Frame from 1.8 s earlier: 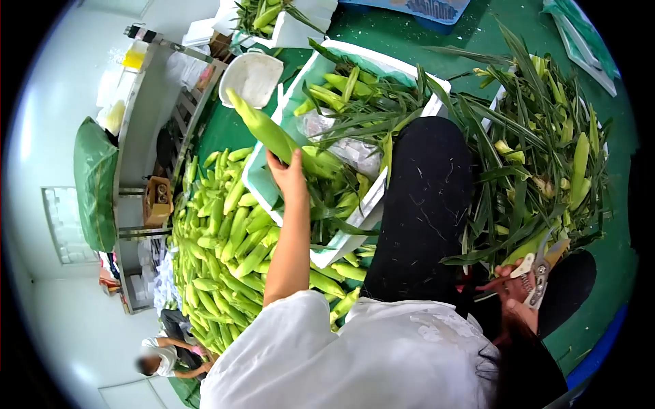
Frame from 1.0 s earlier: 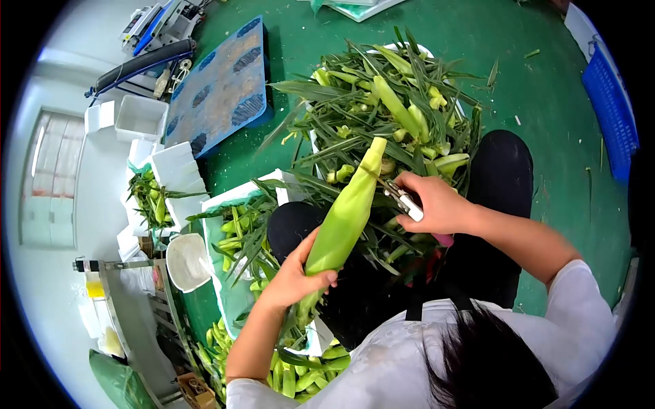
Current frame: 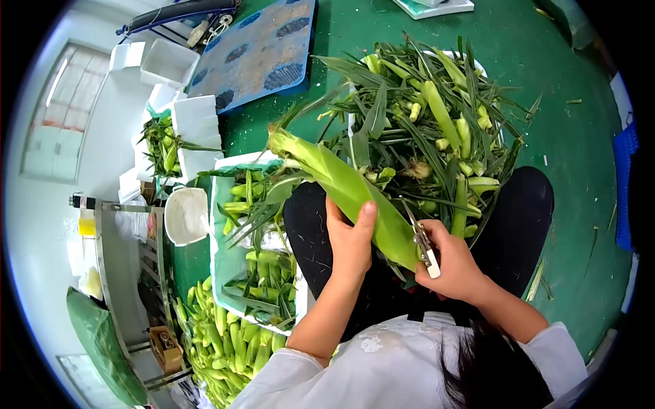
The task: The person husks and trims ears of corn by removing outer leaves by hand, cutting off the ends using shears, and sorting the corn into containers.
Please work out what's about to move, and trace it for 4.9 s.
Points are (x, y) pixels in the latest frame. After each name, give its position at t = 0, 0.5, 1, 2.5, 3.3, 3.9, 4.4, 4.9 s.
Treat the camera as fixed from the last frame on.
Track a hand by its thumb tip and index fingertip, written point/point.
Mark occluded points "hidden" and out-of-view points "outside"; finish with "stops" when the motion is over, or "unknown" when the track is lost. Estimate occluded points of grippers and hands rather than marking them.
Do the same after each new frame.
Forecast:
pruning shears with pink handles: (425, 248) (482, 205) (441, 231) (539, 215) (432, 218) (427, 110) (429, 110) (407, 204)
ear of corn in green husk: (360, 202) (331, 225) (385, 227) (207, 246) (325, 266) (268, 299) (246, 360) hidden
left hand: (368, 204)/(343, 177) (300, 206)/(333, 177) (382, 258)/(374, 208) (177, 254)/(188, 228) (296, 248)/(348, 247) (247, 291)/(263, 274) (237, 365)/(248, 354) (240, 276)/(246, 272)
right hand: (418, 268)/(419, 227) (473, 220)/(482, 182) (435, 255)/(434, 199) (532, 221)/(518, 203) (410, 244)/(406, 228) (429, 120)/(435, 98) (425, 114)/(423, 102) (411, 201)/(403, 199)

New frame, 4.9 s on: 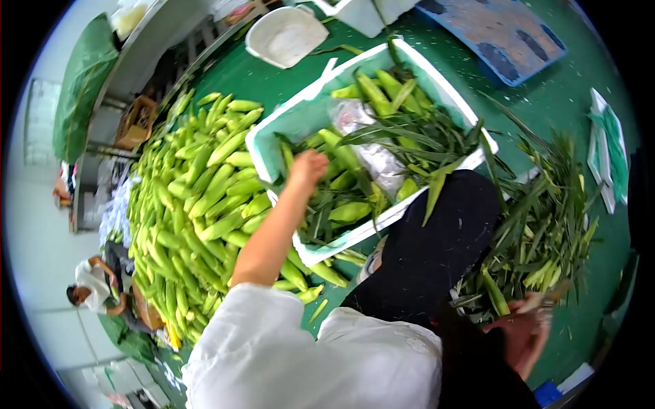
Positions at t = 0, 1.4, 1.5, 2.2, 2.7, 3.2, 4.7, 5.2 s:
pruning shears with pink handles: (536, 305) (527, 331) (539, 330) (534, 337) (520, 341) (522, 356) (546, 367) (523, 395)
ear of corn in green husk: hidden (514, 300) (521, 305) (538, 315) (528, 300) (511, 311) (522, 342) (517, 353)
left hand: (311, 149)/(318, 151) (483, 324)/(512, 289) (489, 316)/(530, 291) (524, 314)/(554, 320) (510, 323)/(529, 290) (504, 332)/(513, 298) (501, 349)/(526, 320) (503, 372)/(513, 344)
right hand: (544, 312)/(533, 296) (522, 329)/(523, 318) (535, 331)/(536, 313) (516, 350)/(532, 320) (502, 353)/(531, 323) (505, 373)/(515, 346) (532, 368)/(542, 348) (506, 386)/(521, 373)

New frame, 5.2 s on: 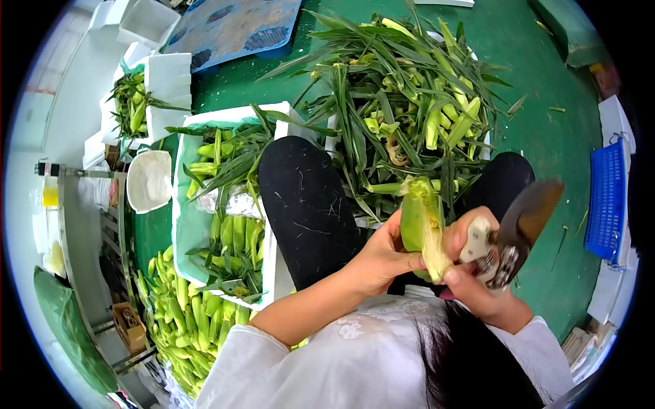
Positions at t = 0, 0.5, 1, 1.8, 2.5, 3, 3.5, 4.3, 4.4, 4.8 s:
pruning shears with pink handles: (497, 256) (389, 217) (340, 266) (390, 213) (454, 194) (522, 181) (561, 212) (432, 198) (462, 178) (435, 178)
ear of corn in green husk: (422, 227) (332, 264) (171, 356) hidden hidden hidden hidden hidden hidden hidden
ear of corn in green husk: hidden hidden hidden (225, 227) (416, 155) (496, 162) (522, 167) (361, 169) (337, 175) (357, 180)
left hand: (432, 259)/(433, 215) (322, 285)/(301, 239) (181, 372)/(181, 357) (241, 254)/(213, 233) (395, 183)/(410, 145) (487, 144)/(485, 131) (394, 109)/(403, 80) (314, 126)/(351, 123) (300, 137)/(339, 124) (379, 182)/(359, 154)
right hand: (441, 275)/(450, 241) (372, 243)/(361, 207) (347, 280)/(338, 265) (379, 246)/(366, 200) (447, 213)/(444, 210) (516, 178)/(497, 179) (552, 200)/(538, 197) (414, 222)/(410, 191) (440, 201)/(438, 168) (423, 205)/(430, 157)

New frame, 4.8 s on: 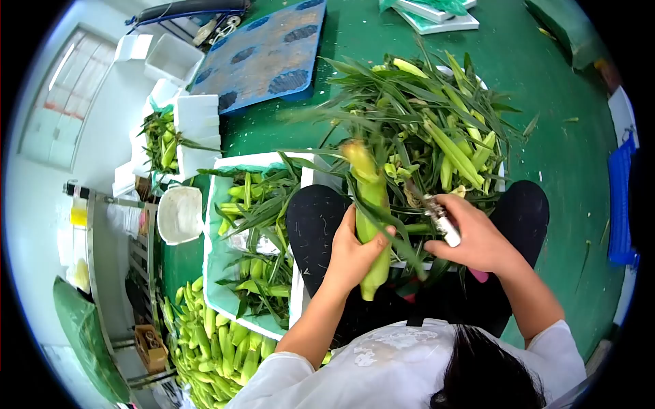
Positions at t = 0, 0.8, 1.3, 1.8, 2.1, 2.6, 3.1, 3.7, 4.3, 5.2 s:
pruning shears with pink handles: (442, 222) (473, 258) (497, 224) (482, 240) (460, 211) (382, 286) (416, 276) (406, 215) (471, 207) (429, 254)
ear of corn in green husk: (372, 227) (416, 256) (436, 233) (418, 269) (394, 259) (211, 395) hidden hidden hidden hidden
ear of corn in green husk: hidden hidden hidden hidden hidden (234, 304) (243, 281) (326, 217) (465, 209) (411, 193)
left hand: (392, 229)/(375, 203) (411, 274)/(433, 251) (423, 249)/(430, 208) (418, 304)/(437, 249) (392, 310)/(392, 255) (203, 377)/(207, 372) (257, 268)/(266, 268) (333, 263)/(314, 220) (374, 264)/(367, 217) (380, 245)/(369, 205)
right hand: (431, 248)/(438, 202) (462, 287)/(455, 264) (471, 240)/(472, 226) (449, 267)/(445, 248) (435, 230)/(428, 212) (385, 301)/(375, 288) (422, 298)/(407, 276) (398, 244)/(401, 182) (450, 216)/(446, 201) (405, 284)/(419, 230)

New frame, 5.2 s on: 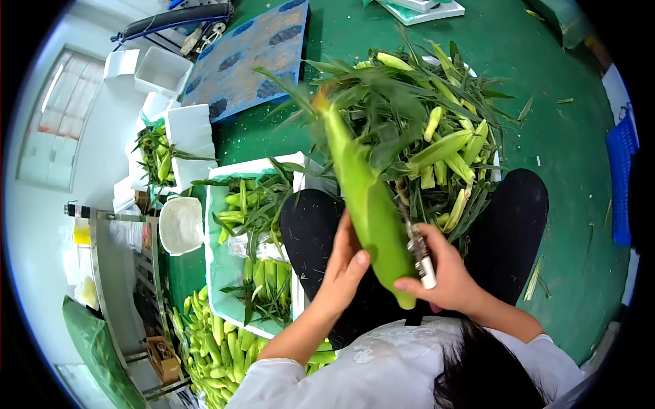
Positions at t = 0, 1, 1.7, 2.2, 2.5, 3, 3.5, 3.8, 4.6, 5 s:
pruning shears with pink handles: (420, 256) (422, 246) (439, 276) (437, 274) (472, 237) (468, 295) (507, 243) (494, 252) (483, 224) (390, 286)
ear of corn in green husk: (372, 213) (386, 246) (397, 267) (474, 260) (420, 280) (447, 299) (456, 294) (482, 267) (379, 284) (215, 369)
left hand: (367, 251)/(355, 209) (373, 267)/(352, 230) (361, 298)/(378, 252) (386, 278)/(375, 225) (384, 292)/(376, 240) (378, 309)/(412, 276) (414, 293)/(421, 245) (414, 244)/(427, 217) (403, 306)/(388, 257) (233, 366)/(241, 369)
right hand: (395, 288)/(408, 232) (406, 278)/(406, 220) (429, 306)/(417, 280) (425, 309)/(413, 260) (453, 260)/(443, 235) (457, 333)/(437, 294) (486, 267)/(479, 239) (465, 273)/(463, 248) (477, 226)/(458, 211) (393, 289)/(383, 279)

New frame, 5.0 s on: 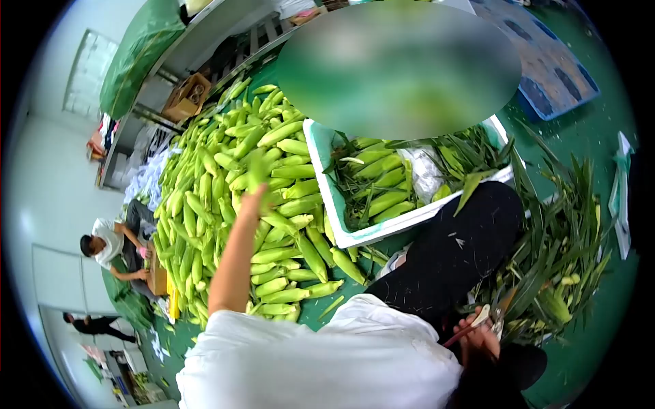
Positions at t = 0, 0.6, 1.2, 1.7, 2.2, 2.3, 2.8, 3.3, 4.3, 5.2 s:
pruning shears with pink handles: (483, 319) (490, 349) (492, 348) (487, 404) outside hidden hidden hidden (557, 319) (571, 363)
ear of corn in green husk: hidden hidden hidden hidden hidden hidden hidden hidden (569, 158) (575, 304)
plastic-wrapped ice pack: (423, 172) (423, 172) (405, 148) (480, 297) hidden outside outside hidden hidden hidden
left hand: (264, 184)/(260, 191) (399, 133)/(398, 129) (373, 105)/(375, 109) unknown
right hand: (488, 326)/(481, 307) (492, 354)/(484, 335) (494, 349)/(487, 332) unknown

